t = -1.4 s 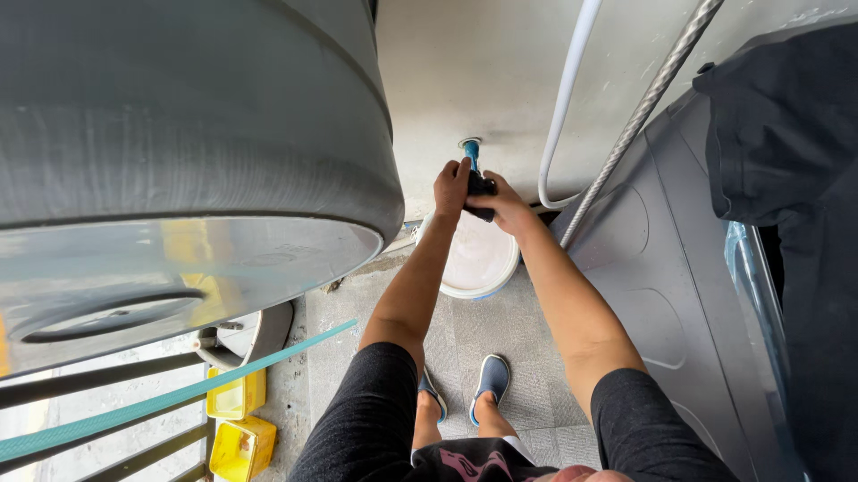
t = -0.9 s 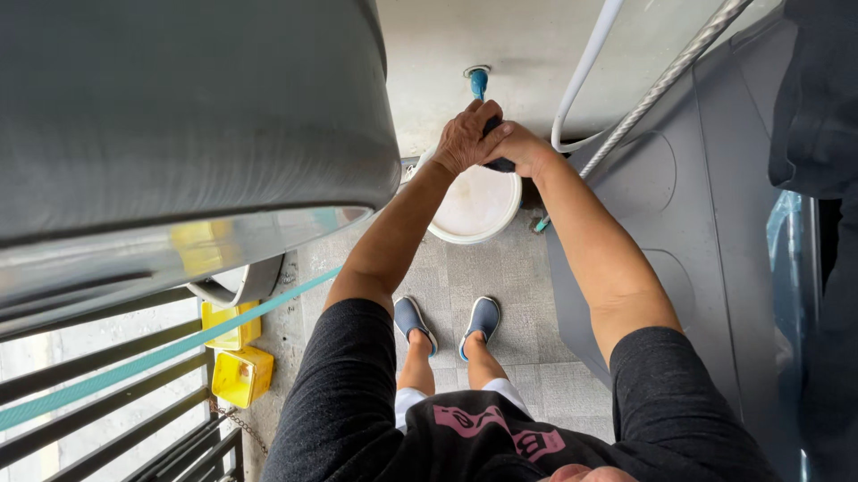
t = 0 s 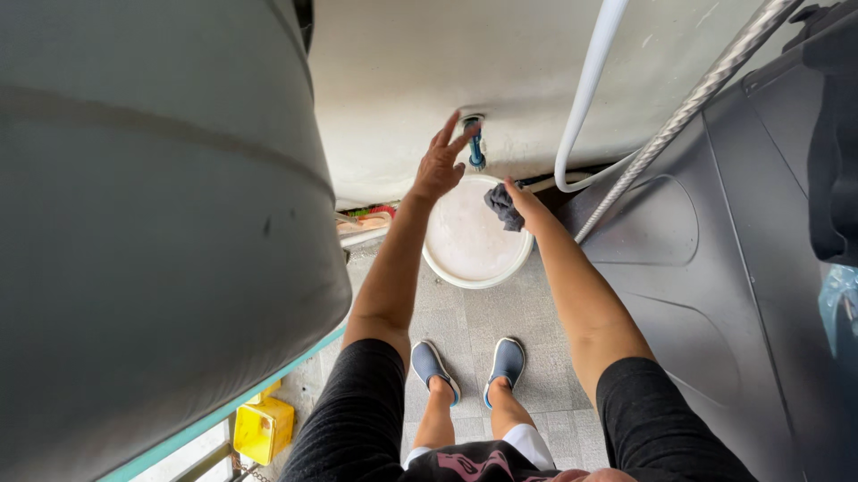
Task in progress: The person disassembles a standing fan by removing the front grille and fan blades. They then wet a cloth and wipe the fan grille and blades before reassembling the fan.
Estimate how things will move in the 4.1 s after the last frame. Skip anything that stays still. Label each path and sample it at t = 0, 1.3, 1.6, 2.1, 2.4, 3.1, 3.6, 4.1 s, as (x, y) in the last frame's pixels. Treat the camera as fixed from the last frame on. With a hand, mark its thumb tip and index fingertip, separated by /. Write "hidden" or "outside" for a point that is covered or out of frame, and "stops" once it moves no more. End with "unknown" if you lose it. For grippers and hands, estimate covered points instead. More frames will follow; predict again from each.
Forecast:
dark gray cloth: (504, 206) (481, 182) (488, 174) (477, 182) (471, 184) (456, 188) (471, 206) hidden
left hand: (467, 165)/(475, 129) (469, 159)/(472, 155) (479, 165)/(488, 160) (471, 162)/(475, 150) (477, 161)/(479, 156) (447, 168)/(449, 168) (471, 193)/(480, 179) (499, 174)/(486, 185)
right hand: (502, 180)/(508, 189) (483, 169)/(473, 165) (474, 187)/(476, 179) (481, 166)/(487, 151) (486, 154)/(486, 144) (478, 173)/(483, 152) (458, 219)/(458, 204) (467, 208)/(475, 196)

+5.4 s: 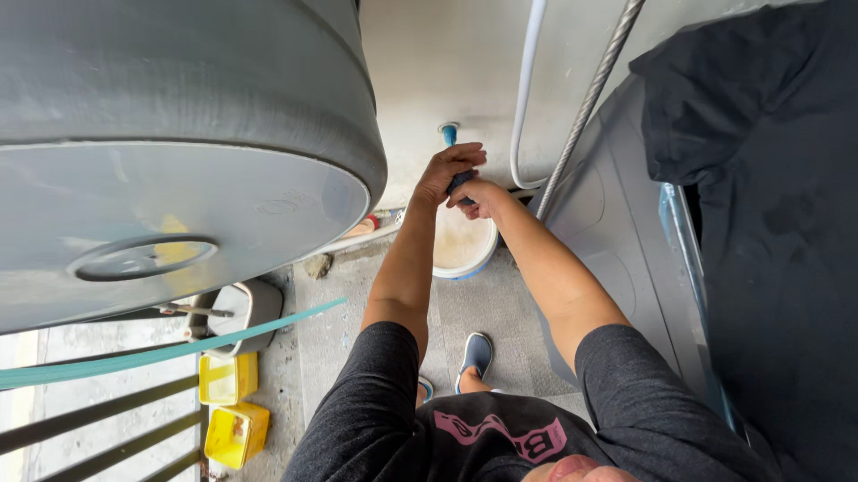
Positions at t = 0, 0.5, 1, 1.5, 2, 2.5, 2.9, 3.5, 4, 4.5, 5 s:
dark gray cloth: (461, 186) (473, 171) (479, 166) (557, 298) outside outside outside outside outside outside outside
left hand: (472, 161)/(477, 140) (465, 132)/(472, 133) (418, 144)/(421, 154) (539, 278)/(541, 272) outside outside outside outside outside outside outside
right hand: (449, 205)/(460, 195) (460, 177)/(471, 188) (462, 194)/(478, 165) (521, 315)/(537, 295) outside outside outside outside outside outside outside

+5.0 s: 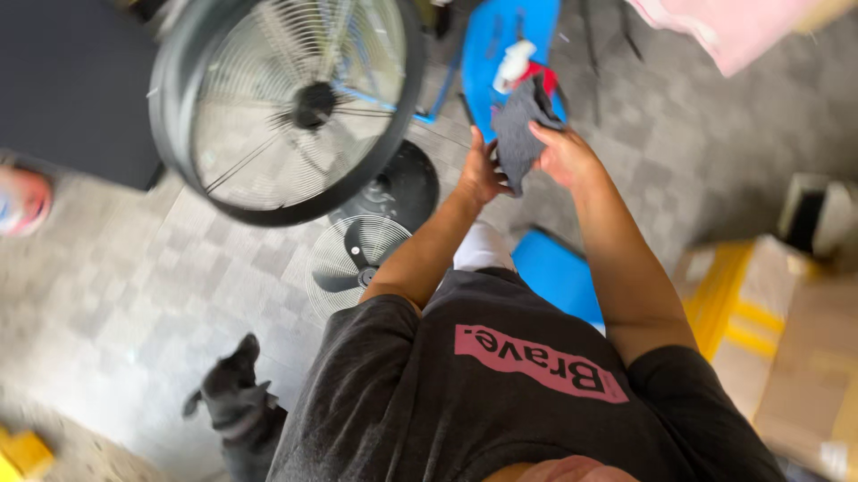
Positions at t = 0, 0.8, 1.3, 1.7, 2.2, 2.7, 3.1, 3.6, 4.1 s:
dark gray cloth: (521, 131) (294, 103) outside (158, 123) (170, 94) outside (151, 129) (162, 144) outside
left hand: (474, 130)/(502, 144) (264, 127)/(270, 96) outside (161, 103)/(188, 126) (157, 104)/(167, 107) outside (152, 121)/(161, 134) (168, 160)/(163, 159) outside
right hand: (534, 125)/(520, 114) outside outside outside outside outside outside outside outside

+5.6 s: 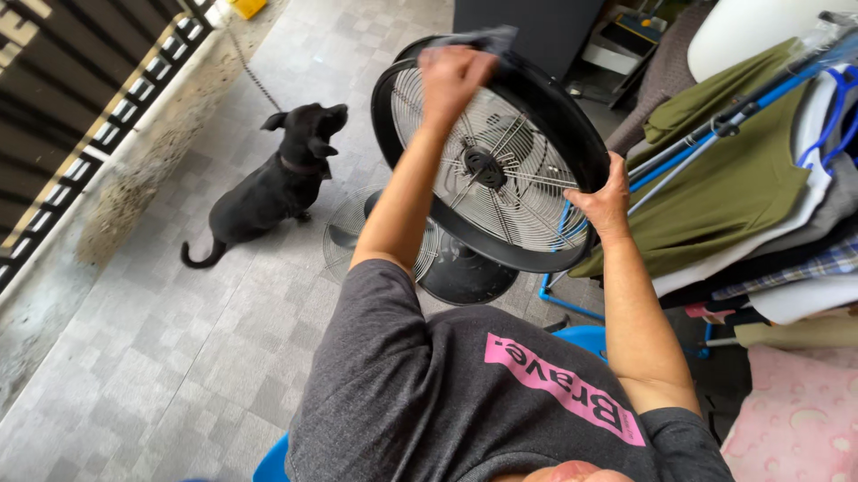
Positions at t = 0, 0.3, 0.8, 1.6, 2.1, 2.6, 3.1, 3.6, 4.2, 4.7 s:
dark gray cloth: (480, 46) (482, 42) (534, 94) (606, 203) (597, 250) (601, 176) (514, 53) (413, 48) (416, 56) (381, 60)
left hand: (489, 63)/(480, 68) (515, 66)/(501, 71) (502, 34)/(499, 23) (521, 61)/(520, 39) (514, 55)/(512, 42) (505, 55)/(501, 40) (529, 123)/(540, 86) (412, 61)/(408, 55) (406, 58)/(414, 63) (388, 61)/(396, 65)
right hand: (565, 189)/(602, 151) (569, 189)/(609, 153) (512, 134)/(539, 89) (598, 207)/(601, 200) (605, 252)/(604, 238) (592, 194)/(599, 190) (560, 78)/(550, 62) (506, 109)/(550, 67) (509, 110)/(547, 77) (511, 106)/(550, 69)

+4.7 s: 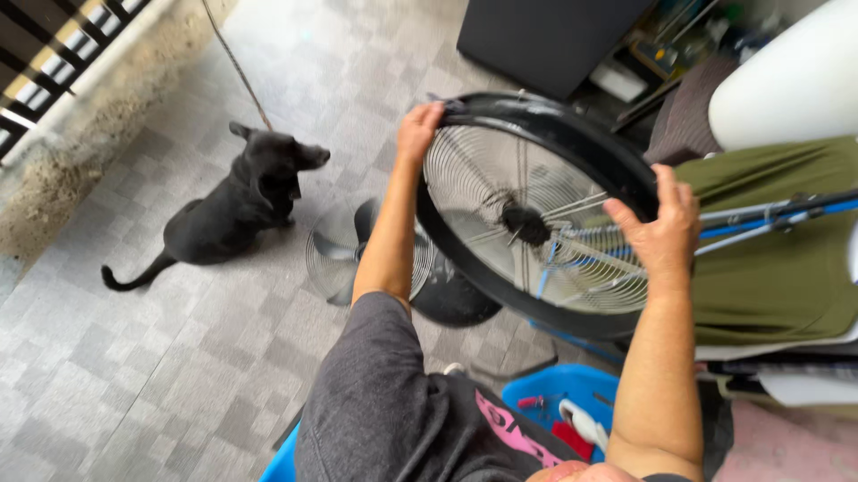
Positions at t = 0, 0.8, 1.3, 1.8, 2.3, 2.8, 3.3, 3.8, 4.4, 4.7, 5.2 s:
dark gray cloth: (429, 103) (398, 142) (590, 161) (494, 82) (436, 140) (404, 172) (493, 302) (604, 340) (596, 336) (607, 336) (599, 317)
left hand: (439, 108)/(444, 109) (388, 157)/(392, 143) (602, 176)/(599, 163) (489, 100)/(482, 94) (401, 149)/(411, 148) (395, 160)/(411, 156) (481, 285)/(494, 280) (589, 320)/(606, 310) (587, 314)/(605, 306) (595, 320)/(617, 317) (593, 324)/(589, 319)
right hand: (603, 207)/(653, 175) (609, 211)/(654, 168) (616, 198)/(663, 159) (604, 213)/(655, 165) (640, 300)/(684, 276) (644, 306)/(681, 282) (641, 311)/(688, 291) (638, 305)/(677, 285) stops

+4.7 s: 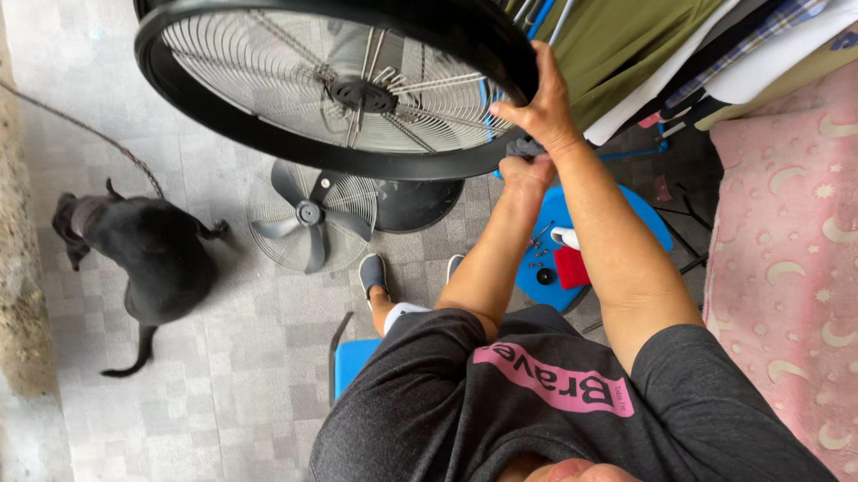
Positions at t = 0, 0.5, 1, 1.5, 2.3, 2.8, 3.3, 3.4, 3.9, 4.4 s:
dark gray cloth: (526, 149) (498, 137) (447, 159) (316, 145) (487, 91) (454, 30) (355, 2) outside outside outside
left hand: (506, 141)/(525, 123) (495, 148)/(491, 145) (451, 169)/(446, 161) (334, 158)/(334, 151) (489, 78)/(494, 56) outside outside (301, 17)/outside (161, 7)/outside (174, 8)/outside
right hand: (492, 106)/(522, 47) (489, 99)/(524, 44) (500, 98)/(538, 43) (492, 101)/(526, 33) (492, 117)/(529, 35) (500, 100)/(534, 19) (458, 60)/outside (417, 24)/outside outside (400, 23)/outside

